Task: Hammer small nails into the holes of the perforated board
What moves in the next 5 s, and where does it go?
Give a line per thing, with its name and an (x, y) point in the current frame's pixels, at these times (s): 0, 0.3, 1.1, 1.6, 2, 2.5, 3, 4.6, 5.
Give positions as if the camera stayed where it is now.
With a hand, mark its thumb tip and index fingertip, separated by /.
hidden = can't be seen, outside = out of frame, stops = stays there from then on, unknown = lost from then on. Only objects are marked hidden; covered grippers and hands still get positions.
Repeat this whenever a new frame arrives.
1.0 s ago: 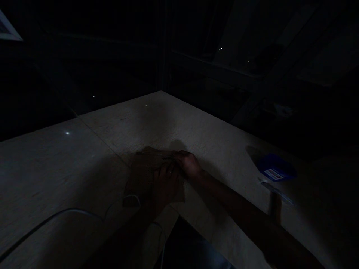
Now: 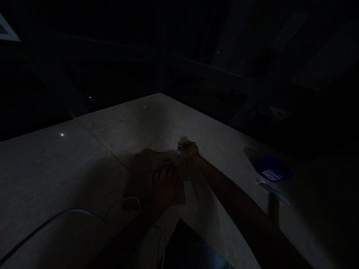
perforated cardboard stack: (154, 181) (154, 181) (154, 181) (154, 181) (154, 181) (154, 181) (154, 181) (158, 180) (159, 169)
small dark nail: (167, 161) (167, 161) (171, 153) (174, 149) (180, 151) (177, 149) hidden hidden hidden
left hand: (179, 177)/(179, 168) (179, 178)/(179, 168) (179, 178)/(178, 176) (179, 177)/(179, 169) (179, 178)/(179, 168) (179, 178)/(179, 172) (179, 178)/(179, 167) (142, 163)/(139, 155) (141, 154)/(134, 147)

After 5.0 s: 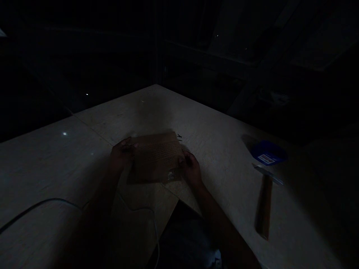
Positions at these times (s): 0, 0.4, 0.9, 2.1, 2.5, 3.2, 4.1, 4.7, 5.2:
perforated cardboard stack: (157, 158) (157, 157) (156, 156) (158, 159) (157, 161) (158, 165) (218, 180) stops
left hand: (140, 145)/(132, 139) (141, 150)/(138, 142) (137, 145)/(133, 137) (139, 148)/(139, 142) (141, 153)/(139, 145) (144, 157)/(141, 151) unknown
right hand: (181, 159)/(182, 153) (180, 162)/(180, 153) (180, 162)/(182, 155) (183, 163)/(184, 169) (183, 162)/(184, 156) (178, 166)/(181, 156) (241, 192)/(240, 182) (227, 187)/(232, 171) (227, 187)/(230, 172)

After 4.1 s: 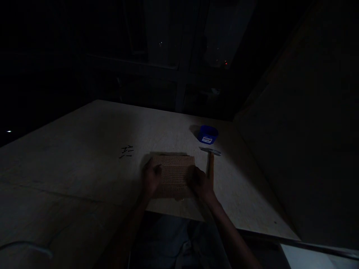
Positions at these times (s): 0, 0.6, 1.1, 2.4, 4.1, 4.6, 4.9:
wooden-handled hammer: (210, 167) (210, 167) (210, 167) (210, 170) (222, 171) (219, 173) (218, 174)
right hand: (189, 177)/(189, 169) (182, 178)/(183, 162) (182, 177)/(183, 163) (206, 169)/(213, 162) (219, 171)/(216, 162) (219, 177)/(213, 166) (217, 176)/(213, 167)

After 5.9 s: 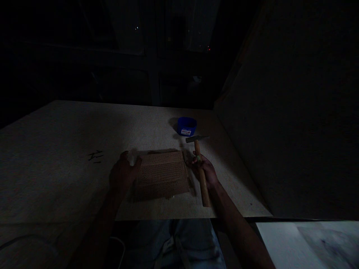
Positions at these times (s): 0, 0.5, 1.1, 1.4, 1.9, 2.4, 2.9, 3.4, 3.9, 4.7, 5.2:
perforated cardboard stack: (162, 174) (163, 174) (163, 174) (163, 174) (163, 174) (163, 174) (163, 174) (161, 174) (161, 173) (153, 180) (156, 179)
wooden-handled hammer: (200, 165) (199, 168) (193, 168) (193, 168) (195, 168) (198, 168) (197, 168) (199, 168) (200, 169) (194, 171) (200, 170)
small dark nail: hidden (156, 149) (176, 153) hidden hidden hidden hidden hidden hidden hidden hidden
left hand: (140, 157)/(129, 153) (161, 152)/(161, 146) (180, 155)/(178, 153) (178, 157)/(180, 156) (176, 156)/(180, 155) (177, 157)/(181, 157) (169, 147)/(168, 145) (139, 166)/(136, 163) (142, 167)/(139, 164) (130, 173)/(127, 171) (131, 172)/(130, 169)
right hand: (198, 165)/(196, 154) (196, 168)/(194, 161) (191, 168)/(188, 157) (191, 168)/(188, 157) (192, 168)/(189, 157) (195, 167)/(193, 158) (194, 168)/(192, 159) (196, 168)/(194, 159) (197, 168)/(195, 159) (190, 170)/(187, 158) (197, 169)/(196, 162)

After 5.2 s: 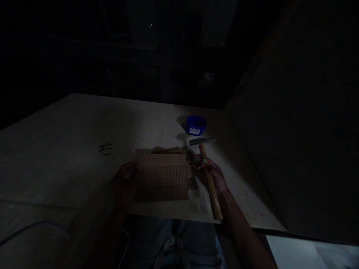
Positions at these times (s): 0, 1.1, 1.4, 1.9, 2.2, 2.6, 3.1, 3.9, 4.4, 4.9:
wooden-handled hammer: (208, 171) (199, 171) (198, 172) (208, 174) (204, 177) (201, 181) (200, 181) (209, 168) (208, 171) (209, 171)
left hand: (138, 167)/(137, 163) (183, 158)/(184, 158) (182, 159)/(185, 158) (181, 160)/(183, 152) (181, 160)/(182, 154) (181, 161)/(181, 153) (180, 161)/(181, 152) (160, 153)/(160, 142) (102, 156)/(104, 153) (108, 151)/(110, 149)
right hand: (205, 170)/(204, 163) (196, 171)/(192, 159) (195, 171)/(192, 160) (201, 173)/(198, 169) (202, 176)/(195, 173) (197, 179)/(190, 168) (196, 178)/(189, 167) (206, 164)/(203, 159) (205, 166)/(203, 163) (204, 167)/(203, 164)

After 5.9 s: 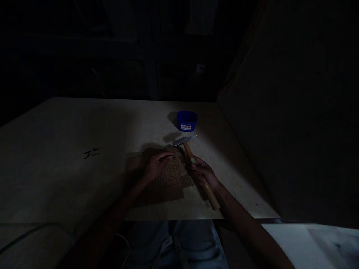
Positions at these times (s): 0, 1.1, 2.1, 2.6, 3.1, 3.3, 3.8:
wooden-handled hammer: (196, 167) (198, 173) (191, 177) (193, 176) (191, 178) stops
right hand: (192, 166)/(189, 158) (193, 175)/(187, 162) (188, 176)/(182, 163) stops

